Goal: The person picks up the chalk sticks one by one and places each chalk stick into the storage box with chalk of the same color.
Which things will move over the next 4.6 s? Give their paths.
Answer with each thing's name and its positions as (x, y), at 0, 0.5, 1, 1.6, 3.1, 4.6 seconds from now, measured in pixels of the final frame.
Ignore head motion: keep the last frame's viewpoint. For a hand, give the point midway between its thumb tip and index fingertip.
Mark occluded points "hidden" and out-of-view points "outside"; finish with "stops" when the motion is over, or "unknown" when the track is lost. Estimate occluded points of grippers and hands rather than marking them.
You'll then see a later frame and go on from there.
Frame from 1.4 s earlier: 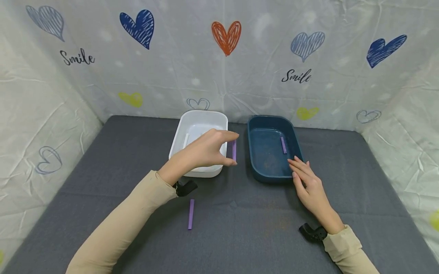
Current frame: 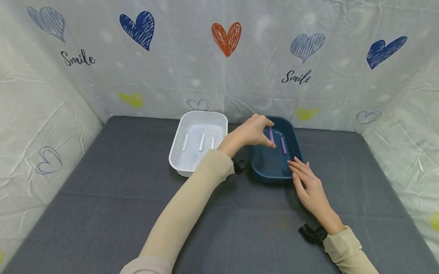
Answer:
purple chalk stick: (272, 135) (276, 134) (274, 138) (272, 144) stops
left hand: (261, 136) (265, 133) (262, 136) (261, 144) (261, 147) (228, 140)

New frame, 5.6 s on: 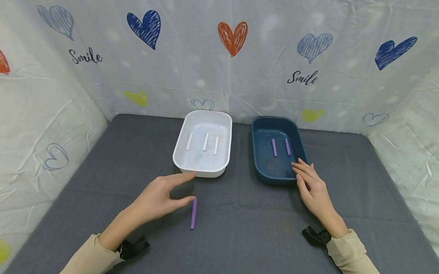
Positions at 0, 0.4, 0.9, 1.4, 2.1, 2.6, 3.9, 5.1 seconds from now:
purple chalk stick: (193, 214) (193, 214) (194, 215) (193, 214) (192, 211) (195, 204) (221, 158) (257, 144)
left hand: (184, 185) (185, 202) (184, 209) (184, 209) (182, 204) (185, 196) (210, 155) (246, 141)

